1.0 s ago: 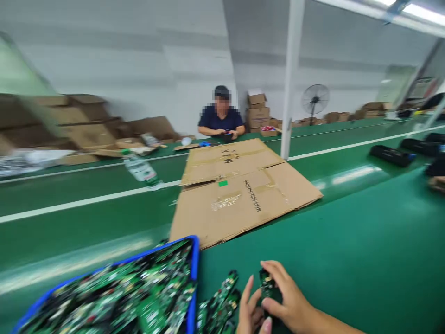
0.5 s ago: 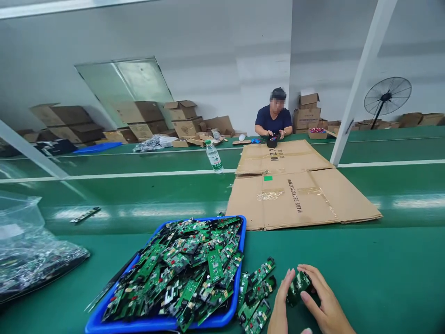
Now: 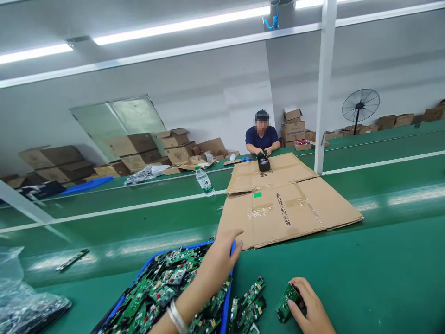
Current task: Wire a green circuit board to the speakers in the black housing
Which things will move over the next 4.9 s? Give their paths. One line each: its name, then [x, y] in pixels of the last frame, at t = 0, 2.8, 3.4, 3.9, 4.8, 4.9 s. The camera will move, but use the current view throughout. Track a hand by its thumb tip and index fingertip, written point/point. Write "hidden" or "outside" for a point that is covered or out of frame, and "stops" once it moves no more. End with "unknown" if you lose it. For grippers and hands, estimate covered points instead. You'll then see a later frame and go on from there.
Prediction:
green circuit board: [288, 302] hidden hidden [294, 316] [244, 270] [236, 271]
black speaker housing: [264, 162] hidden [269, 178] [305, 220] [336, 270] [336, 270]
right hand: [290, 297]/[285, 287] [417, 238]/[402, 262] outside [301, 330]/[291, 320] [279, 285]/[282, 254] [282, 284]/[278, 261]

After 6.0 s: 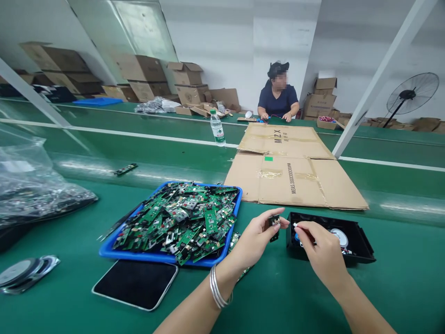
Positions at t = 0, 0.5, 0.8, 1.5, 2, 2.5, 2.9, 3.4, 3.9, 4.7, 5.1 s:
green circuit board: [274, 225] [279, 223] [289, 226] [291, 229] [292, 250] [321, 230] [313, 221] [312, 222] [311, 220] [309, 219] [312, 222]
left hand: [284, 224]/[287, 211] [284, 222]/[274, 220] [291, 230]/[293, 220] [291, 237]/[295, 228] [302, 254]/[295, 225] [328, 233]/[324, 227] [317, 224]/[315, 222] [316, 226]/[316, 222] [317, 225]/[316, 219] [316, 222]/[315, 218] [316, 226]/[317, 217]
right hand: [299, 229]/[295, 231] [293, 237]/[290, 250] [299, 234]/[295, 248] [299, 234]/[293, 246] [312, 237]/[309, 238] [342, 247]/[345, 253] [324, 230]/[322, 233] [323, 234]/[320, 237] [326, 230]/[324, 235] [322, 234]/[317, 233] [322, 231]/[318, 234]

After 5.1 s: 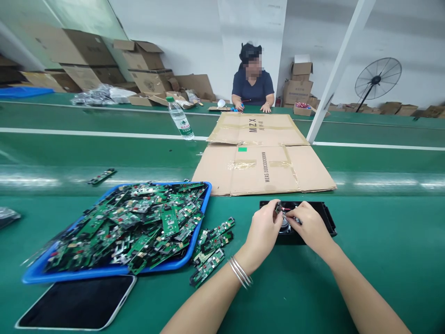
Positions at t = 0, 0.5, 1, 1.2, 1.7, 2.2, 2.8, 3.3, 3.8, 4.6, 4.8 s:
left hand: [281, 213]/[283, 204] [284, 215]/[289, 208] [284, 217]/[292, 212] [285, 213]/[286, 208] [282, 210]/[281, 206] [282, 209]/[279, 205] [282, 209]/[280, 205] [283, 211]/[282, 207] [284, 212]/[283, 207] [287, 216]/[289, 209] [287, 219]/[292, 211]
right hand: [288, 216]/[285, 220] [289, 217]/[288, 221] [288, 217]/[286, 214] [289, 218]/[286, 210] [294, 214]/[291, 214] [297, 208]/[297, 212] [294, 214]/[292, 213] [291, 228]/[290, 227] [289, 222]/[292, 225] stops

